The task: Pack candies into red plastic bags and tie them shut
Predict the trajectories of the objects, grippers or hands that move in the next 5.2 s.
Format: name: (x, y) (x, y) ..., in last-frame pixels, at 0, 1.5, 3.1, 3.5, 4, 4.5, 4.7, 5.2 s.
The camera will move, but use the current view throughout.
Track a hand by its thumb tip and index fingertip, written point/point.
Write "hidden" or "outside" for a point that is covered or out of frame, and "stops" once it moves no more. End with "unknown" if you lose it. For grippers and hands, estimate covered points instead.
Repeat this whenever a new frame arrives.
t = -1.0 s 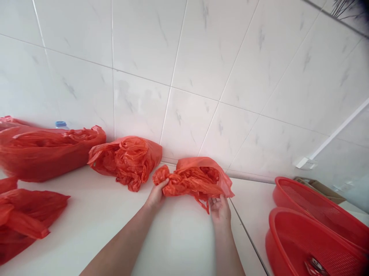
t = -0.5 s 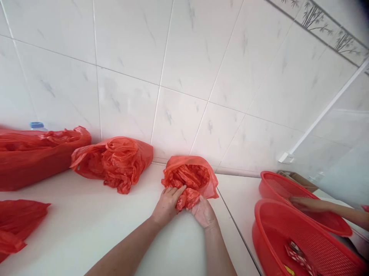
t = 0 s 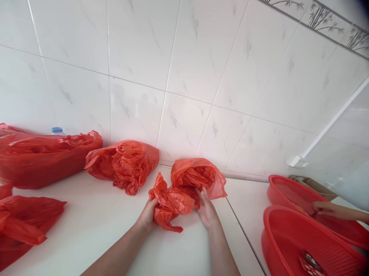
red plastic bag: (172, 205) (155, 223) (163, 219) (206, 220) (213, 265) (199, 269) (186, 266) outside
red plastic bag: hidden (157, 186) (157, 186) (157, 186) (163, 188) (168, 178) (163, 182) (163, 182)
left hand: (166, 195)/(171, 197) (139, 218)/(142, 207) (139, 223)/(141, 225) (133, 217)/(134, 207) (164, 198)/(163, 191) (173, 178)/(172, 173) (192, 223)/(189, 216) (175, 239)/(175, 239)
right hand: (203, 190)/(200, 184) (180, 206)/(181, 201) (206, 230)/(204, 227) (249, 231)/(245, 226) (243, 228)/(237, 229) (227, 224)/(221, 228) (228, 222)/(219, 216) (225, 224)/(221, 214)

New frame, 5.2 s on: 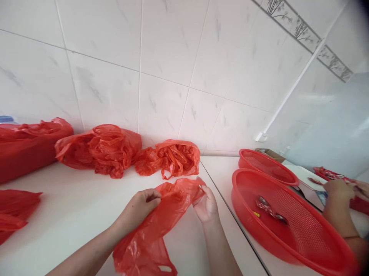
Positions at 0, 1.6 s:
red plastic bag: (157, 226) (143, 235)
left hand: (161, 200)/(161, 201) (140, 200)/(148, 182)
right hand: (201, 183)/(199, 178) (163, 212)/(158, 205)

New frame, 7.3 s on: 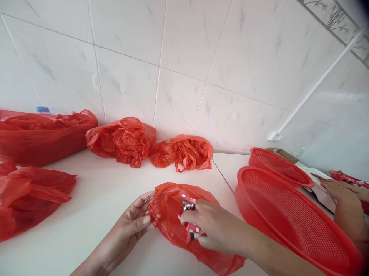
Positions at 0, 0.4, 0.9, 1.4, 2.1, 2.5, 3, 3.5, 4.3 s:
red plastic bag: (187, 224) (194, 216) (193, 215) (195, 214) (188, 217) (190, 215) (187, 187) (177, 170) (178, 184)
bunch of wrapped candies: (191, 217) (184, 209) (184, 209) (184, 209) (184, 209) (184, 209) hidden hidden hidden
left hand: (152, 214)/(157, 193) (149, 211)/(153, 190) (148, 209)/(152, 190) (148, 209)/(152, 190) (145, 208)/(150, 189) (166, 212)/(163, 188) (149, 146)/(156, 151) (145, 131)/(143, 135) (174, 171)/(179, 165)
right hand: (205, 234)/(186, 227) (229, 181)/(222, 177) unknown

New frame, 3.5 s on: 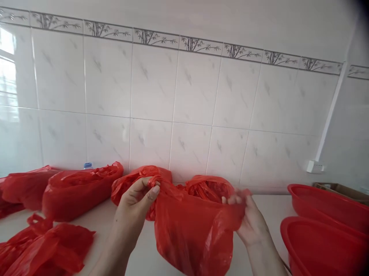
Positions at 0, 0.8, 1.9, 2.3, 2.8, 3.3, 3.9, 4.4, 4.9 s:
red plastic bag: (195, 228) (196, 244) (199, 250) (199, 247) (203, 253) (201, 256) (200, 257) (121, 243) (91, 248)
left hand: (162, 185)/(160, 188) (191, 229)/(196, 220) (183, 223)/(184, 227) (182, 224)/(183, 230) (180, 251)/(186, 265) outside/(183, 265) (176, 267)/(187, 251) (89, 261)/(99, 239) (108, 258)/(111, 241)
right hand: (243, 186)/(235, 193) (189, 232)/(193, 227) (200, 217)/(193, 216) (199, 213)/(192, 208) (209, 213)/(207, 211) (208, 215)/(208, 215) (211, 215)/(210, 217) (212, 220)/(211, 221) (209, 218)/(208, 210)

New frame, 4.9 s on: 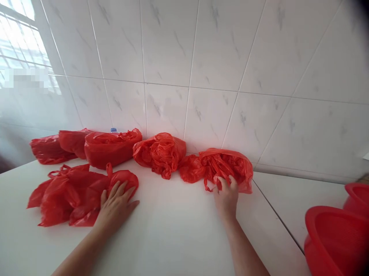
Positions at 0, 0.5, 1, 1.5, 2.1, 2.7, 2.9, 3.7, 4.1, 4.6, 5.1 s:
red plastic bag: (191, 169) (191, 169) (189, 192) (187, 218) (191, 216) (189, 203) (187, 197) (192, 200) (200, 210) (208, 209) (195, 211)
left hand: (133, 197)/(135, 187) (176, 211)/(178, 195) (173, 201)/(169, 176) (161, 182)/(168, 181) (167, 197)/(165, 196) (183, 201)/(184, 198) (173, 190)/(175, 190) (173, 192)/(175, 189) (180, 202)/(182, 204) (183, 211)/(182, 194) (167, 194)/(167, 192)
right hand: (219, 185)/(218, 179) (182, 187)/(185, 174) (196, 218)/(192, 219) (191, 243)/(189, 240) (213, 214)/(215, 213) (191, 236)/(186, 216) (200, 224)/(196, 209) (202, 228)/(198, 225) (209, 214)/(218, 200) (212, 212)/(221, 197) (211, 226)/(211, 203)

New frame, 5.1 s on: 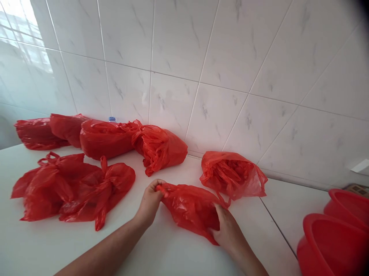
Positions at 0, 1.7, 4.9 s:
red plastic bag: (193, 210) (195, 234) (205, 240)
right hand: (210, 226)/(211, 203) (208, 258)/(195, 219) unknown

